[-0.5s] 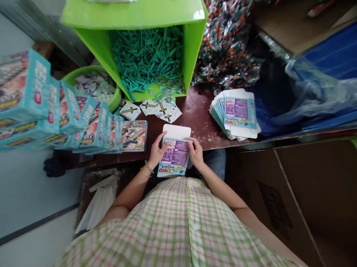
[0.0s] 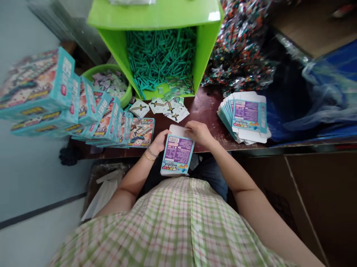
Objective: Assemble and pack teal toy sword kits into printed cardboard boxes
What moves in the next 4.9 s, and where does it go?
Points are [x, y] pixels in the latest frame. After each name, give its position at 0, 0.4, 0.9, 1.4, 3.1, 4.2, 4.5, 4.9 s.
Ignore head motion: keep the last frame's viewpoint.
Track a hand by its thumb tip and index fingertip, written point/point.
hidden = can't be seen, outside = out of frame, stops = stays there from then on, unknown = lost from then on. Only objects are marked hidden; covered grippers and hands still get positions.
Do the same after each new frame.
teal printed cardboard box: [178, 154] [177, 155] [174, 157] [175, 157] [181, 139] [173, 127] [163, 132] [147, 138]
left hand: [171, 134]/[174, 132] [171, 133]/[177, 130] [168, 134]/[170, 139] [168, 134]/[171, 138] [189, 150]/[190, 143] [165, 125]/[165, 127] unknown
right hand: [186, 133]/[184, 133] [180, 132]/[176, 132] [182, 141]/[176, 139] [182, 145]/[176, 139] unknown

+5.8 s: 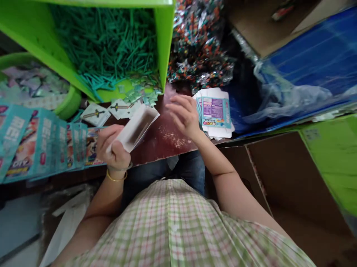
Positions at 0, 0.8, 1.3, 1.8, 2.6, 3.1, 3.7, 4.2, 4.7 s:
teal printed cardboard box: [136, 129] [136, 117] [136, 117] [136, 117] [136, 117] [136, 117] [137, 114] [137, 112] [140, 113]
clear bag of colorful bricks: hidden [169, 124] [157, 140] [140, 132] [123, 156] [137, 134] [183, 146] [155, 135] [175, 137]
black studded plate: hidden hidden [174, 90] [132, 124] [116, 146] [132, 132] [184, 133] [147, 118] [174, 129]
teal toy hammer: hidden hidden hidden hidden hidden [130, 139] [179, 138] [145, 128] [169, 132]
left hand: [121, 138]/[126, 130] [162, 123]/[168, 124] [152, 130]/[151, 130] [133, 124]/[137, 125] [112, 144]/[115, 141] [134, 130]/[130, 129] [156, 133]/[151, 125] [137, 117]/[138, 112] [154, 127]/[153, 123]
right hand: [167, 115]/[160, 104] [172, 130]/[170, 133] [178, 94]/[179, 88] [144, 139]/[140, 130] [112, 91]/[113, 94] [140, 142]/[142, 133] [184, 140]/[184, 136] [153, 126]/[153, 117] [176, 131]/[176, 124]

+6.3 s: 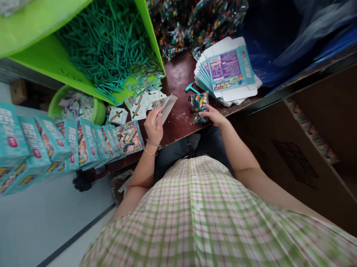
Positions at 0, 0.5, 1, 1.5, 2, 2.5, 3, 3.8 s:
teal printed cardboard box: [163, 110] [163, 113] [166, 112] [154, 104] [156, 108] [167, 114] [166, 119] [165, 115]
clear bag of colorful bricks: [200, 107] [182, 123] [183, 117] hidden hidden hidden hidden hidden
black studded plate: hidden hidden hidden [154, 94] [147, 95] [168, 115] [174, 115] [163, 114]
teal toy hammer: hidden hidden hidden [184, 63] [184, 77] [188, 97] [205, 113] [181, 116]
left hand: [160, 114]/[162, 109] [168, 120]/[169, 113] [164, 116]/[168, 112] [136, 101]/[143, 100] [132, 103]/[140, 101] [154, 116]/[163, 115] [155, 118]/[166, 117] [156, 114]/[166, 112]
right hand: [197, 115]/[197, 109] [177, 122]/[180, 121] [188, 112]/[185, 111] [182, 74]/[187, 52] [177, 82]/[170, 78] [181, 104]/[180, 97] [194, 111]/[191, 109] [183, 109]/[177, 108]

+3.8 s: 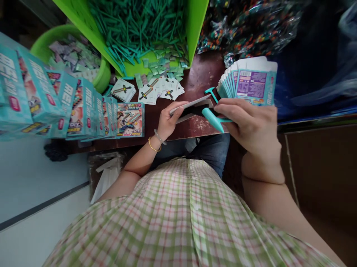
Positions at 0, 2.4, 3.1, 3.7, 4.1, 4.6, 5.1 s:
teal printed cardboard box: [189, 111] [178, 92] [176, 107] [184, 104] [179, 105] stops
black studded plate: [195, 111] hidden [179, 107] [174, 103] [172, 102] hidden hidden
teal toy hammer: [215, 120] [231, 98] [194, 107] [178, 109] [218, 89] [184, 96] [188, 96]
left hand: [182, 106]/[187, 107] [175, 119]/[187, 125] [183, 116]/[186, 115] [185, 117]/[185, 117] [177, 116]/[167, 96] [182, 112]/[173, 101] [180, 110]/[172, 99]
right hand: [222, 114]/[214, 110] [230, 101]/[232, 89] [197, 102]/[185, 97] [186, 107]/[181, 109] [203, 93]/[199, 89] [178, 94]/[174, 87] [188, 98]/[182, 98]

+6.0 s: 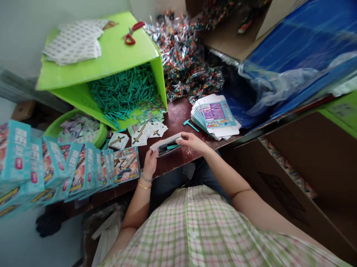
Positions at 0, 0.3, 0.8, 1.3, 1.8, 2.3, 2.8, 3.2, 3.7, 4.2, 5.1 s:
teal printed cardboard box: [167, 147] [166, 148] [161, 149] [166, 149] [167, 149] [173, 143] [126, 165] stops
teal printed cardboard box: [218, 116] [218, 116] [218, 116] [218, 116] [218, 116] [218, 116] [218, 116] [217, 115] [174, 143] [171, 156] [175, 171]
right hand: [175, 142]/[173, 140] [173, 140]/[170, 139] [161, 146]/[157, 142] [164, 143]/[159, 141] [169, 147]/[163, 143] [176, 140]/[175, 137] [145, 165]/[145, 159] [205, 131]/[214, 120] [187, 160]/[182, 153] [174, 153]/[173, 147] [174, 152]/[171, 148]

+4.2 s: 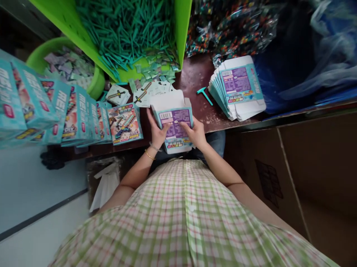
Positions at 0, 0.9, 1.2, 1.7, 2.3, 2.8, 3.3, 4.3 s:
teal printed cardboard box: [175, 125] [175, 141] [174, 142] [177, 141] [173, 143] [174, 133] [164, 123] [155, 137]
left hand: [168, 122]/[158, 109] [164, 123]/[168, 119] [164, 123]/[169, 117] [164, 123]/[168, 119] [163, 130]/[164, 135] [153, 117]/[160, 119] [181, 139]/[179, 126] [141, 129]/[145, 135]
right hand: [178, 122]/[179, 115] [178, 120]/[176, 116] [173, 123]/[169, 123] [176, 126]/[172, 125] [178, 132]/[174, 126] [180, 135]/[186, 113] [185, 106]/[181, 105] [155, 94]/[155, 96]

